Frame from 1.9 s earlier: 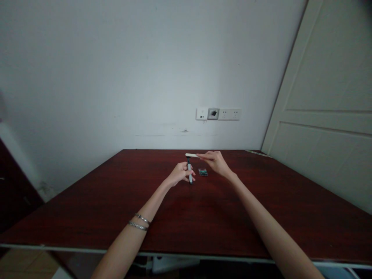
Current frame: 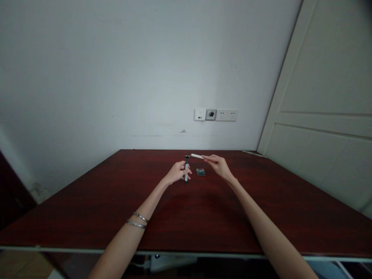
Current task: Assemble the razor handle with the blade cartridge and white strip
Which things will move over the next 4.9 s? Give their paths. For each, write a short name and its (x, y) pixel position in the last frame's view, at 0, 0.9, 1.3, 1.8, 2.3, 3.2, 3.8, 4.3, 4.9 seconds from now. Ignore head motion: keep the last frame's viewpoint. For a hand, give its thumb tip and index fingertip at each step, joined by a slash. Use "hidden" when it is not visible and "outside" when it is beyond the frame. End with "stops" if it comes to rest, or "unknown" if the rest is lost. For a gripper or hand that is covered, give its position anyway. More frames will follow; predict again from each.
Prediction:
white toothbrush: (202, 157) (194, 159) (195, 158) (194, 159) (197, 157) (204, 157) (197, 174) stops
right hand: (205, 161)/(202, 155) (199, 163)/(195, 157) (200, 163)/(196, 157) (199, 164)/(195, 159) (203, 162)/(198, 156) (205, 159)/(201, 161) (196, 169)/(196, 176) stops

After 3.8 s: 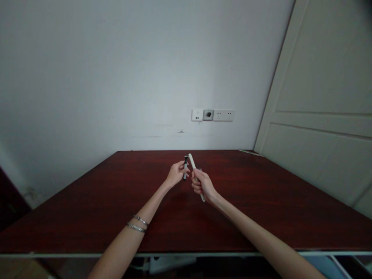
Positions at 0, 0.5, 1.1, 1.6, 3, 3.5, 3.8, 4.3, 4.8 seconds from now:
white toothbrush: (196, 174) (195, 174) (194, 172) (195, 174) (193, 174) (189, 181) (207, 162) (197, 167) (199, 164)
right hand: (194, 169)/(195, 177) (193, 170)/(194, 178) (193, 168)/(193, 175) (193, 168)/(193, 176) (191, 170)/(191, 178) (187, 174)/(187, 182) (205, 162)/(203, 154) (204, 172)/(195, 165) (204, 170)/(195, 162)

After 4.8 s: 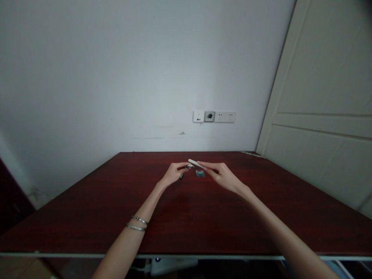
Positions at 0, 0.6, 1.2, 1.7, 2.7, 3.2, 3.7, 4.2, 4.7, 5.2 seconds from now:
white toothbrush: (199, 165) (200, 170) (201, 176) (205, 167) (193, 165) (190, 163) (201, 155) stops
right hand: (205, 171)/(196, 163) (205, 172)/(197, 166) (206, 176)/(198, 170) (209, 171)/(202, 164) (199, 174)/(193, 163) (200, 172)/(192, 160) (208, 163)/(202, 153) (206, 160)/(201, 155) stops

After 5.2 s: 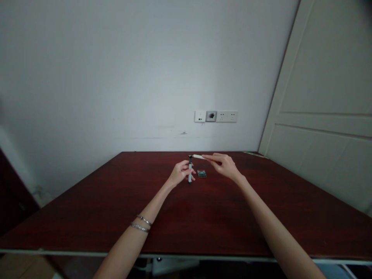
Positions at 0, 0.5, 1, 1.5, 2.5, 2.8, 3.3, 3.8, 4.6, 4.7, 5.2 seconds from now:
white toothbrush: (202, 157) (204, 172) (200, 178) (198, 182) (202, 168) (201, 166) (200, 168) (202, 167) (204, 163) (201, 162) (194, 159)
right hand: (209, 160)/(203, 155) (201, 166)/(198, 171) (199, 170)/(197, 175) (197, 173)/(195, 177) (205, 170)/(200, 162) (206, 167)/(198, 162) (204, 169)/(195, 166) (205, 168)/(197, 164) (205, 164)/(201, 157) (202, 165)/(198, 158) (196, 165)/(192, 156)

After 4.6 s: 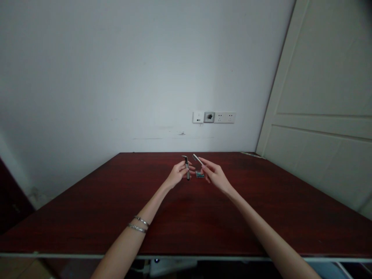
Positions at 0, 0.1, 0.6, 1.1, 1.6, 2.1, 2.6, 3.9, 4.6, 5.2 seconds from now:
white toothbrush: (202, 164) (199, 163) (192, 159) (200, 159) (195, 159) (194, 157) (196, 155) (196, 161) (203, 161) (210, 171)
right hand: (203, 165)/(199, 158) (200, 166)/(196, 159) (194, 165)/(190, 157) (201, 160)/(196, 155) (198, 159)/(194, 156) (196, 158)/(192, 155) (197, 157)/(193, 154) (197, 162)/(194, 157) (203, 163)/(201, 158) (205, 166)/(204, 163)

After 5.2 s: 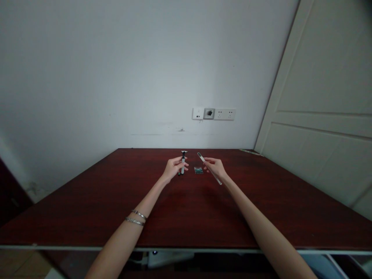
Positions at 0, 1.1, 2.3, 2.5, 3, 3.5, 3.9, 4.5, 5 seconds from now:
white toothbrush: (209, 167) (198, 181) stops
razor blade cartridge: (198, 169) (198, 169) (197, 168) (196, 168) (195, 164) (190, 164) (189, 164) (188, 163) (193, 157)
right hand: (203, 162)/(202, 159) (192, 181)/(188, 181) (198, 169)/(197, 170) (198, 169)/(197, 170) (196, 163)/(196, 164) (192, 164)/(191, 165) (191, 164)/(189, 162) (194, 165)/(188, 163) (197, 157)/(194, 157)

